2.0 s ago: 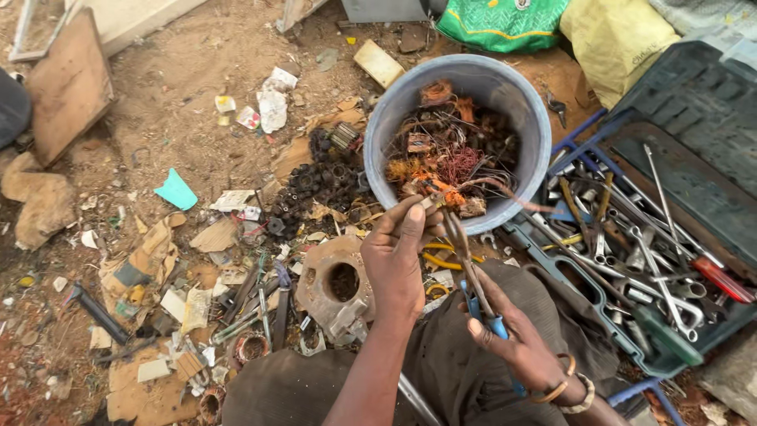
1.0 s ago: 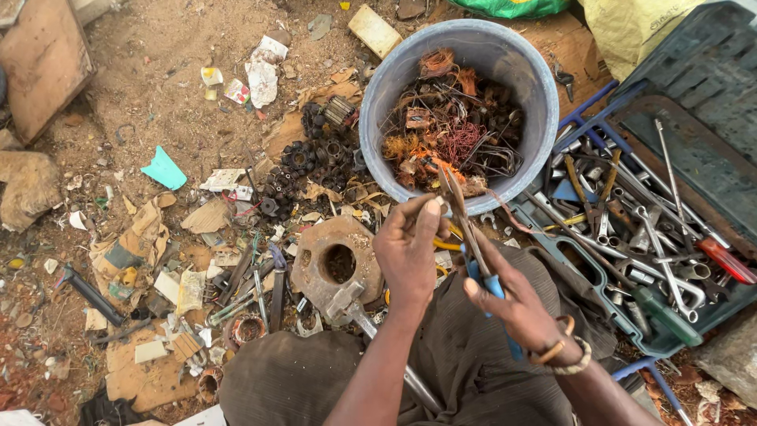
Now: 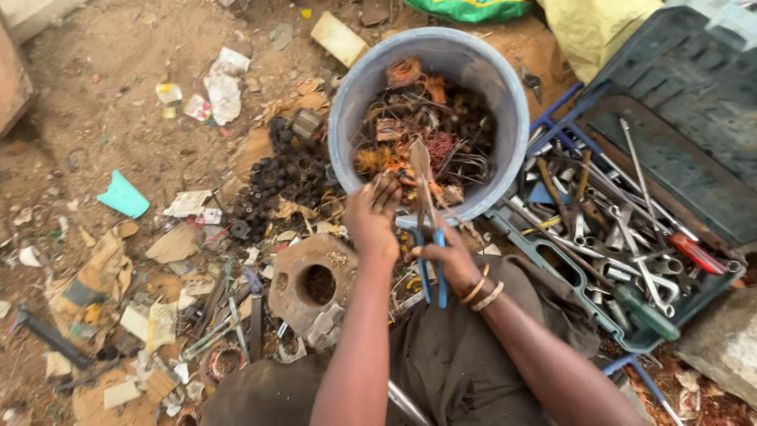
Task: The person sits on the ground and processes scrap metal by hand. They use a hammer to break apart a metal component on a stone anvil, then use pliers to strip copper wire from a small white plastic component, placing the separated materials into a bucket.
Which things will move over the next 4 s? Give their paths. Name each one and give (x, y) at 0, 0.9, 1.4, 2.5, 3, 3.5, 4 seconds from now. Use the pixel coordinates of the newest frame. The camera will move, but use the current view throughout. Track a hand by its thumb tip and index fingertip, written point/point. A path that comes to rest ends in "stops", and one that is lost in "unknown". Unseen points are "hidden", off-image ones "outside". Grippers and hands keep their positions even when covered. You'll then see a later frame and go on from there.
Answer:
blue-handled metal snips: (426, 222) (493, 226) (513, 228) (554, 208) (533, 217) stops
small metal electrical part: (405, 186) (405, 182) hidden (306, 412) outside outside outside
left hand: (366, 188)/(373, 186) (417, 194)/(421, 187) (412, 139)/(397, 136) (313, 423)/(306, 387) outside outside outside
right hand: (419, 253)/(418, 210) (468, 238)/(493, 200) (490, 227)/(525, 203) (511, 286)/(521, 266) outside outside outside

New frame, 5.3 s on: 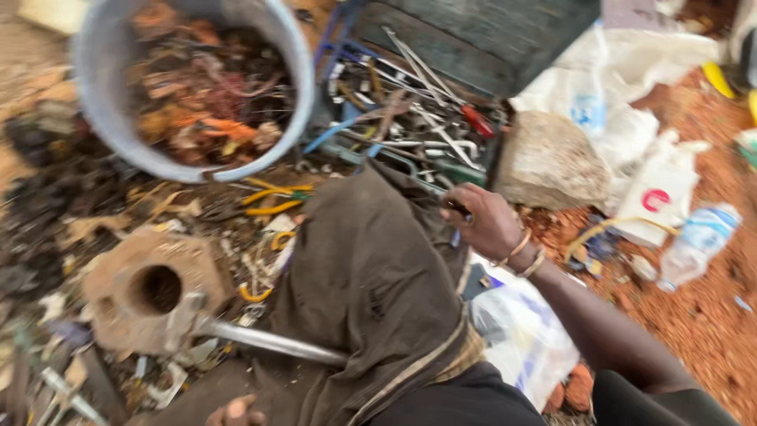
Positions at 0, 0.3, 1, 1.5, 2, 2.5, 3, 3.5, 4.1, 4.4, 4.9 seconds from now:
left hand: (244, 389)/(252, 389) (239, 379)/(248, 382) (237, 393)/(245, 395) (238, 389)/(241, 382) outside outside outside outside outside outside outside
right hand: (447, 215)/(447, 202) (509, 212)/(502, 194) (502, 218)/(508, 222) (467, 195)/(467, 188) (310, 291)/(312, 275) (186, 315)/(197, 299) outside outside outside outside outside

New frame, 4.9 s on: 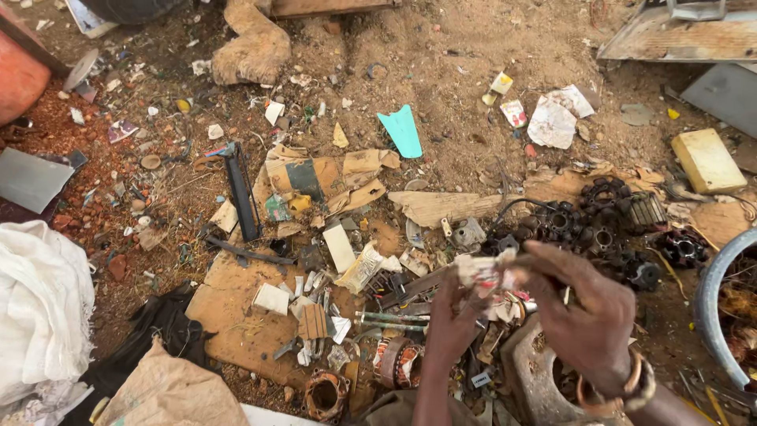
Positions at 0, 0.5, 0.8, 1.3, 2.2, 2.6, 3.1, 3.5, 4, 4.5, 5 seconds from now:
small white square switch: (506, 277) (477, 298) (483, 314) (488, 305) (441, 312) (441, 321) (445, 318) (459, 322) (431, 324) (476, 328) (479, 344)
white plastic panel with red wires: (479, 272) (432, 267) (444, 267) (420, 270) (401, 282) (402, 290) (405, 289) (424, 280) (382, 296) (433, 286) (455, 281)
tangle of thin brown wire: hidden hidden hidden hidden (657, 331) (668, 298) (575, 404) hidden hidden hidden hidden
left hand: (485, 293)/(468, 268) (453, 283)/(416, 281) (458, 288)/(425, 279) (432, 284)/(405, 266) (383, 292)/(379, 284) (379, 294)/(389, 272) (369, 295)/(385, 274) (372, 289)/(397, 263) (346, 308)/(367, 273) (415, 287)/(411, 266) (466, 296)/(432, 279)
right hand: (525, 274)/(536, 245) (482, 317)/(510, 266) (453, 333)/(494, 266) (481, 333)/(480, 305) (713, 326)/(694, 312) outside/(723, 267) (606, 364)/(621, 358) (513, 281)/(521, 213) (435, 377)/(444, 335) (489, 337)/(476, 324) (489, 346)/(479, 340)

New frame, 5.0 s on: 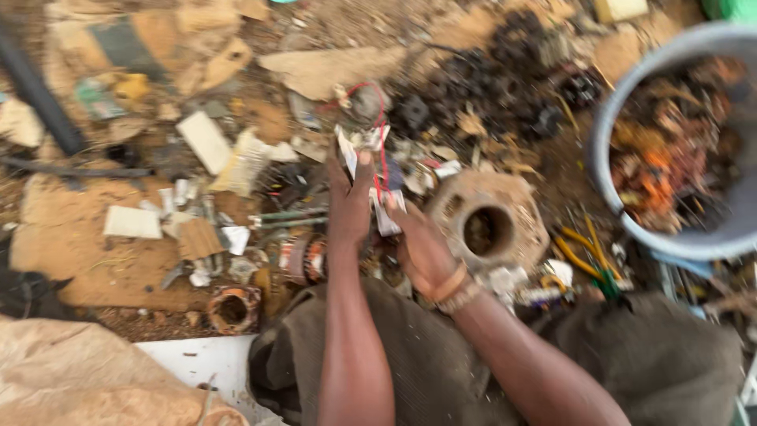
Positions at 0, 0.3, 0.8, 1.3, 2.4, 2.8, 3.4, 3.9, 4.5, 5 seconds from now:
blue-handled metal snips: (692, 266) (692, 266) (692, 266) (684, 273) (743, 367) outside (556, 383) (536, 352) (533, 358) (534, 373)
small white square switch: (389, 213) (421, 217) (450, 210) (447, 210) (433, 267) (471, 297) (485, 301) (479, 311) (468, 315) (466, 318)
white plastic panel with red wires: (358, 154) (371, 175) (374, 184) (383, 174) (402, 212) (440, 221) (467, 216) (469, 224) (479, 232) (476, 236)
left hand: (362, 163)/(327, 153) (406, 209)/(397, 206) (440, 217)/(407, 215) (464, 223)/(427, 208) (443, 275)/(431, 264) (485, 307)/(468, 266) (500, 325)/(490, 278) (496, 337)/(493, 292) (488, 345)/(487, 298) (482, 348)/(482, 301)
right hand: (393, 211)/(383, 208) (415, 240)/(397, 237) (729, 320)/(724, 304) (736, 281)/(745, 272) outside outside outside/(544, 363) outside/(547, 350) (546, 421)/(539, 353) outside/(526, 381)

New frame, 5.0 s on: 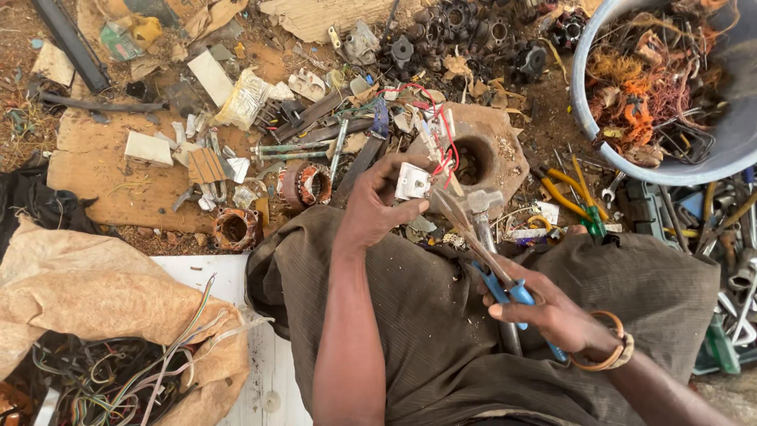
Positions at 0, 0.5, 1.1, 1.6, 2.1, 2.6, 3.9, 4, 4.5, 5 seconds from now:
blue-handled metal snips: (491, 263) (498, 254) (494, 247) (474, 250) (569, 188) (530, 178) (531, 197) stops
small white square switch: (412, 182) (413, 176) (416, 171) (414, 165) (382, 155) (369, 140) (410, 180) (409, 177) (421, 156) (412, 155)
white plastic panel with red wires: (440, 140) (444, 148) (455, 141) (454, 140) (411, 202) stops
yellow-handled pliers: (562, 189) (562, 189) (562, 189) (562, 189) (562, 189) (562, 189) (575, 190) (573, 188) (567, 170) (593, 188)
left hand: (425, 208)/(426, 167) (424, 202)/(425, 158) (422, 190)/(424, 153) (423, 186)/(418, 149) (389, 177)/(387, 139) (360, 142)/(375, 131) (404, 171)/(428, 161) (403, 170)/(428, 160) (417, 149)/(435, 144) (407, 148)/(426, 143)
right hand: (494, 314)/(477, 259) (504, 299)/(486, 257) (489, 273)/(480, 245) (469, 276)/(466, 242) (552, 204)/(583, 176) (519, 190)/(569, 161) (591, 213)/(595, 202) (586, 209)/(594, 196) (565, 195)/(573, 185) (582, 203)/(586, 207)

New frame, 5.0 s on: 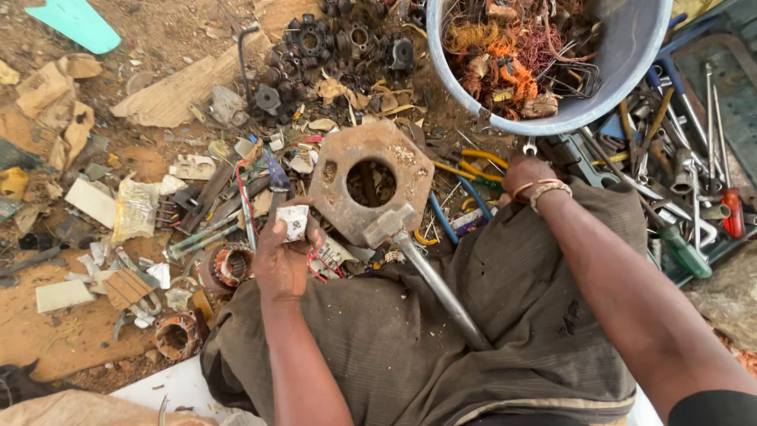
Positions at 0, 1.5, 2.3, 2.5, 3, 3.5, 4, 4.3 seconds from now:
small white square switch: (292, 222) (315, 252) (342, 271) (342, 269) (343, 297) (336, 310) (332, 297) (352, 248)
green-handled screwdriver: hidden (578, 193) (456, 302) (455, 298) (463, 309) (442, 322) (429, 299) (447, 248)
left hand: (278, 224)/(307, 200) (294, 252)/(312, 223) (316, 258)/(350, 249) (317, 255)/(351, 249) (323, 285)/(355, 280) (315, 299)/(346, 290) (306, 289)/(340, 281) (329, 233)/(362, 232)
right hand: (505, 172)/(512, 172) (588, 212)/(587, 187) (465, 320)/(463, 287) (464, 315)/(462, 284) (475, 313)/(464, 294) (470, 331)/(443, 317) (462, 311)/(465, 280) (479, 259)/(480, 222)

